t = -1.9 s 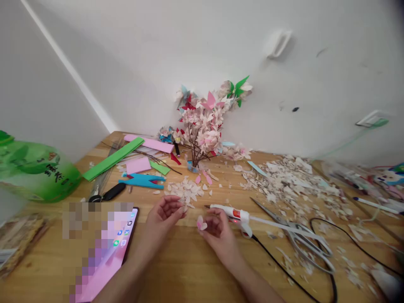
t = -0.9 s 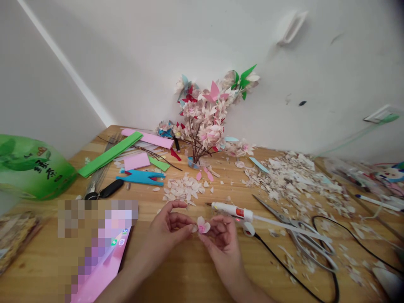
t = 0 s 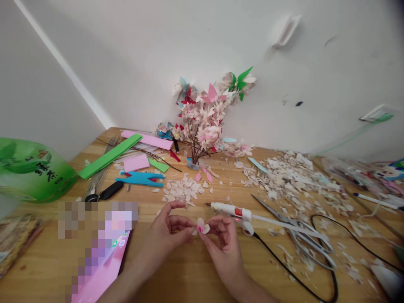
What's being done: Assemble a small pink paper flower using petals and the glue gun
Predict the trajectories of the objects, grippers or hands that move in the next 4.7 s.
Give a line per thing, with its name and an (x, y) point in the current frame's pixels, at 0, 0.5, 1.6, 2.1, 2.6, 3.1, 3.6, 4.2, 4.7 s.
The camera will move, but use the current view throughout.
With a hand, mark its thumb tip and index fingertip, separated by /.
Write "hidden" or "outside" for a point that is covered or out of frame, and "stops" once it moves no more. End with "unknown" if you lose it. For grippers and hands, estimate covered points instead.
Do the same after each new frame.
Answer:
small pink paper flower: (201, 228) (200, 228) (197, 221) (200, 221) (202, 217) (202, 219) (204, 221) (195, 229) (164, 199)
left hand: (196, 226)/(184, 206) (195, 223)/(186, 208) (186, 211)/(179, 201) (188, 214)/(179, 202) (194, 224)/(176, 203) (189, 227)/(180, 208) (186, 224)/(170, 199) (191, 223)/(178, 200) (161, 196)/(146, 182)
right hand: (203, 231)/(212, 223) (203, 231)/(210, 225) (206, 225)/(211, 235) (207, 226)/(215, 237) (206, 222)/(217, 232) (205, 224)/(215, 234) (205, 228)/(211, 239) (201, 232)/(202, 239) (228, 244)/(235, 252)

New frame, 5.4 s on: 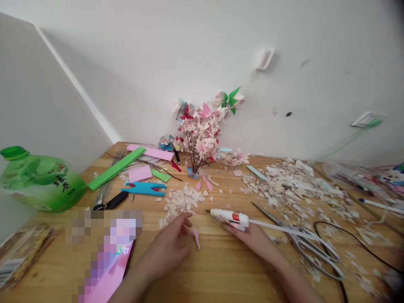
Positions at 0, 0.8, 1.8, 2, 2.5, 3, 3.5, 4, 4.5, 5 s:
white hot glue gun: (232, 219) (236, 214) (237, 224) (233, 223) (231, 223) (238, 217) (233, 213) (232, 213) (239, 224) (235, 226)
pale pink petal: hidden hidden hidden hidden hidden hidden (215, 222) (214, 234) (196, 210) (195, 210)
left hand: (183, 247)/(194, 218) (176, 218)/(186, 205) (181, 211)/(180, 196) (175, 217)/(180, 200) (172, 220)/(179, 208) (176, 214)/(182, 203) (204, 232)/(214, 217) (215, 230)/(204, 214) (197, 210)/(180, 198) (194, 210)/(177, 197)
right hand: (227, 225)/(223, 220) (223, 221)/(223, 219) (223, 227)/(223, 225) (222, 227)/(224, 227) (222, 227)/(228, 232) (225, 221)/(226, 223) (217, 233)/(218, 218) (217, 237)/(218, 221) (228, 231)/(229, 237) (223, 236)/(224, 233)

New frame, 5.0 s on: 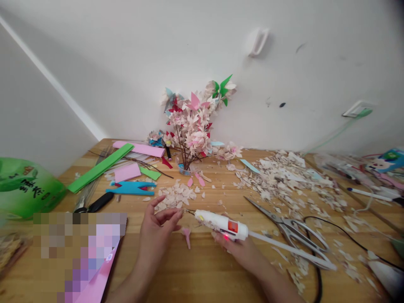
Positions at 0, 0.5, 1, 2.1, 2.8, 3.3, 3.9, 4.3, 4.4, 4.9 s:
small pink paper flower: (186, 235) (186, 235) (186, 235) (186, 235) (186, 235) (186, 235) (183, 234) (195, 221) (196, 220) (202, 217)
white hot glue gun: (225, 226) (224, 226) (225, 226) (225, 228) (234, 204) stops
pale pink petal: (184, 210) (185, 209) (185, 209) (183, 213) (177, 207) (173, 206) (174, 208) (178, 208) (179, 210) (195, 225)
left hand: (182, 211)/(165, 197) (183, 210)/(166, 197) (184, 211)/(167, 197) (182, 209)/(167, 198) (179, 209)/(170, 198) (174, 205)/(165, 197) (174, 205)/(165, 198) (176, 207)/(166, 199) (177, 208)/(167, 199) (191, 225)/(184, 213)
right hand: (212, 236)/(214, 233) (213, 234)/(210, 223) (213, 233)/(210, 225) (213, 237)/(213, 234) (227, 209)/(224, 205) (236, 221)/(241, 212) (190, 234)/(189, 238) (193, 228)/(204, 229) (193, 230)/(205, 228) (199, 224)/(211, 223)

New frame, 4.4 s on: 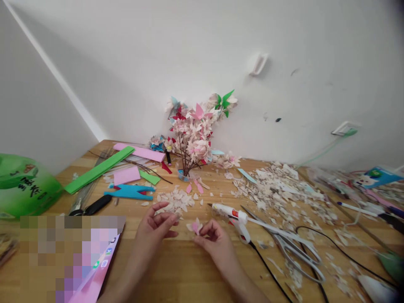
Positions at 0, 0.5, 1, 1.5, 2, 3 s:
pale pink petal: (179, 215) (194, 232) (194, 237) (193, 239) (194, 236) hidden
left hand: (178, 214)/(167, 204) (191, 232)/(183, 219) (192, 234)/(185, 223) (192, 235)/(185, 223) (192, 232)/(186, 222) (197, 237)/(182, 215)

